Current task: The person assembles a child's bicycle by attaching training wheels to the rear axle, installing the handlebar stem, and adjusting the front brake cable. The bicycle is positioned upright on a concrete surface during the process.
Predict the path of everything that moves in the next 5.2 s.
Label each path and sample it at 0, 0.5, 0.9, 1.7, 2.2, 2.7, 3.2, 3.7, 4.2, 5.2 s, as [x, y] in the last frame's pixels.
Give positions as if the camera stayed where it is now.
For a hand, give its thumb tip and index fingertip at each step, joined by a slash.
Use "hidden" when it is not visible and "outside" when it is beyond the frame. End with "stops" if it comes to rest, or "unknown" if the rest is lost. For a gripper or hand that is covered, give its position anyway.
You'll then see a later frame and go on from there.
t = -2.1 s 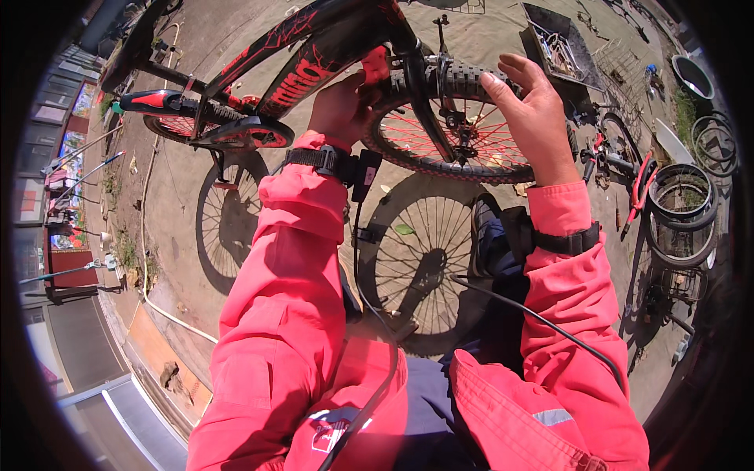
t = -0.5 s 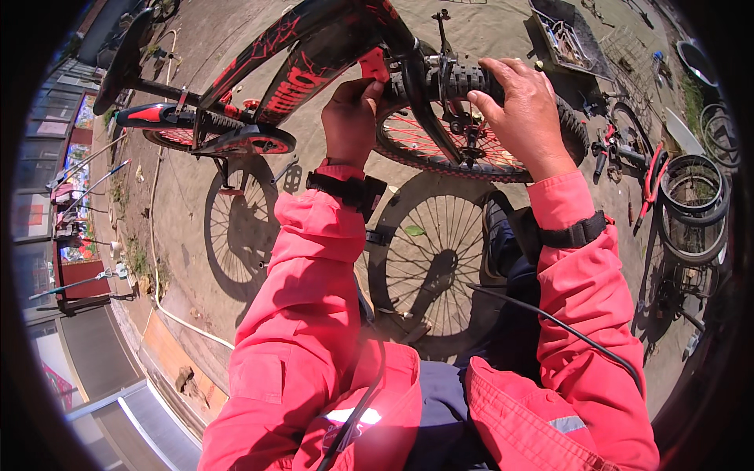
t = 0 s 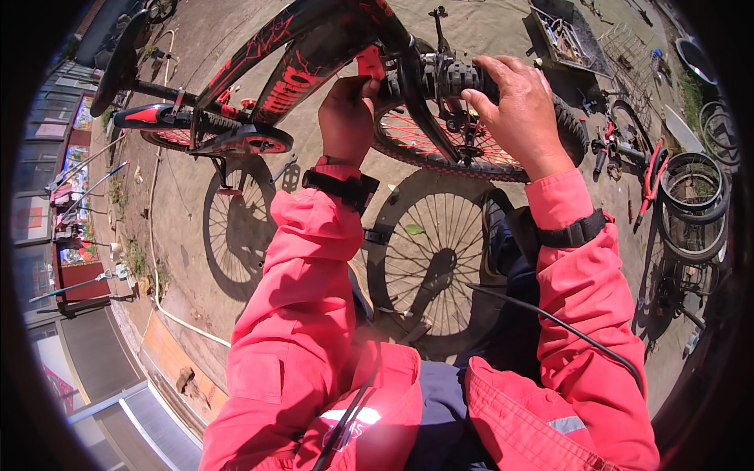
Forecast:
black and red child's bicycle: [306, 65] [304, 64] [305, 63] [307, 60] [310, 50] [307, 54] [279, 48] [279, 48] [289, 74] [272, 91]
red and black front mudguard: [370, 62] [372, 61] [377, 62] [371, 67] [367, 70] [367, 70] [367, 70] [367, 70] [367, 70] [359, 32]
left hand: [374, 82]/[371, 80] [375, 81]/[370, 79] [377, 77]/[379, 75] [374, 58]/[383, 51] [275, 66]/[273, 69] [218, 86]/[220, 81] unknown
right hand: [471, 91]/[482, 61] [473, 103]/[482, 66] [470, 102]/[479, 65] [469, 106]/[476, 68] [469, 109]/[475, 69] [465, 107]/[475, 68] outside outside [393, 43]/[405, 62] [356, 67]/[374, 77]

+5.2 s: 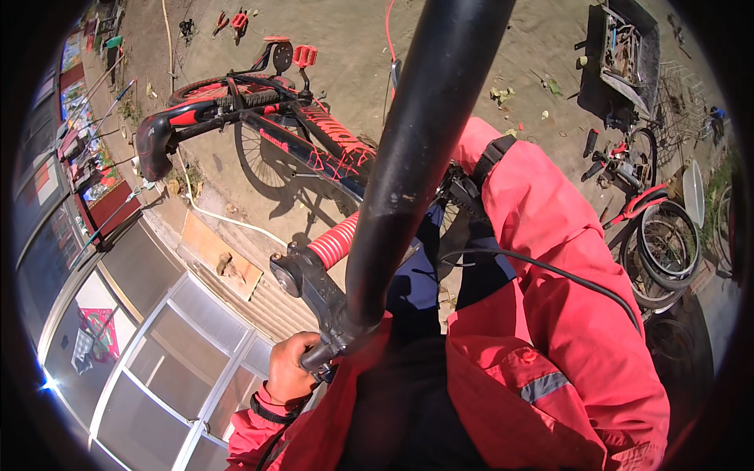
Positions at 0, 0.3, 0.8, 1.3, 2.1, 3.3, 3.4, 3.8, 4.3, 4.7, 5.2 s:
red and black front mudguard: [397, 107] [396, 106] [405, 118] [395, 121] [376, 127] [356, 130] [356, 130] [356, 130] [396, 137] [389, 145] [387, 144]
red brake cable: [389, 29] [389, 29] [389, 29] [389, 29] [389, 29] [349, 60] [339, 61] [336, 87] [450, 152] stops
left hand: [330, 357]/[321, 340] [331, 358]/[321, 342] [342, 368]/[328, 342] [349, 366]/[334, 344] [350, 364]/[336, 348] [350, 375]/[341, 350] [349, 376]/[340, 349] [351, 367]/[339, 349] [349, 373]/[347, 346] stops
right hand: [390, 136]/[404, 110] [387, 137]/[406, 111] [395, 129]/[415, 110] [411, 122]/[415, 119] [418, 119]/[411, 121] [378, 75]/[381, 67] [371, 74]/[374, 68] [390, 105]/[388, 105] [419, 133]/[424, 130] [402, 141]/[409, 144] [391, 139]/[399, 143]

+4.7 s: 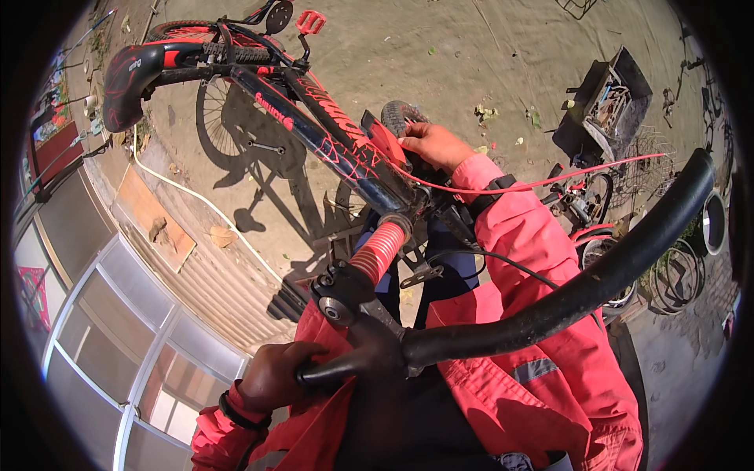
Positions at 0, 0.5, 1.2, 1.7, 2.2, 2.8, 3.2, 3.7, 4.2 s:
red and black front mudguard: [384, 141] [381, 139] [387, 133] [389, 134] [394, 132] [401, 124] [398, 123] [401, 122] [410, 127]
right hand: [398, 140]/[400, 143] [387, 135]/[389, 139] [403, 133]/[403, 131] [406, 135]/[405, 129] [412, 134]/[414, 127] [415, 134]/[408, 128] [406, 137]/[388, 121] [404, 137]/[394, 118] [404, 131]/[406, 122]

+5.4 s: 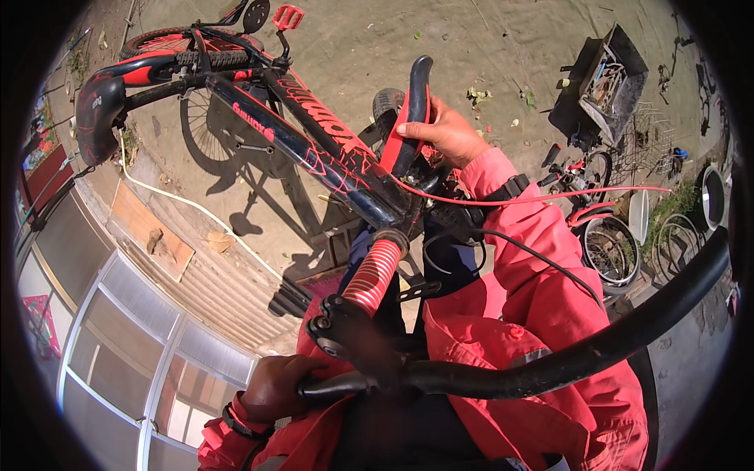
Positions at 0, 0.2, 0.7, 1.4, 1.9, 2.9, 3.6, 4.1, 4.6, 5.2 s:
black and red child's bicycle: [309, 144] [307, 142] [307, 140] [308, 142] [308, 144] [330, 189] [342, 254] [259, 319] [298, 310] [290, 299]
red and black front mudguard: [410, 118] [413, 116] [418, 115] [392, 109] [369, 122] [398, 181] hidden hidden hidden hidden
red brake cable: [530, 199] [530, 199] [530, 199] [530, 199] [530, 199] [528, 198] [522, 160] stops
left hand: [320, 393]/[324, 364] [321, 393]/[323, 364] [320, 393]/[324, 363] [320, 392]/[324, 365] [326, 393]/[326, 366] [308, 356]/[297, 339] [283, 348]/[267, 332] [295, 374]/[295, 342] [302, 370]/[303, 343] [290, 375]/[279, 335]
right hand: [400, 128]/[407, 105] [399, 126]/[414, 104] [399, 125]/[421, 109] [375, 139]/[400, 100] [376, 136]/[390, 108] [505, 199]/[513, 183] [489, 277]/[495, 267] [418, 302]/[424, 291] [413, 291]/[419, 280] [430, 290]/[432, 281]

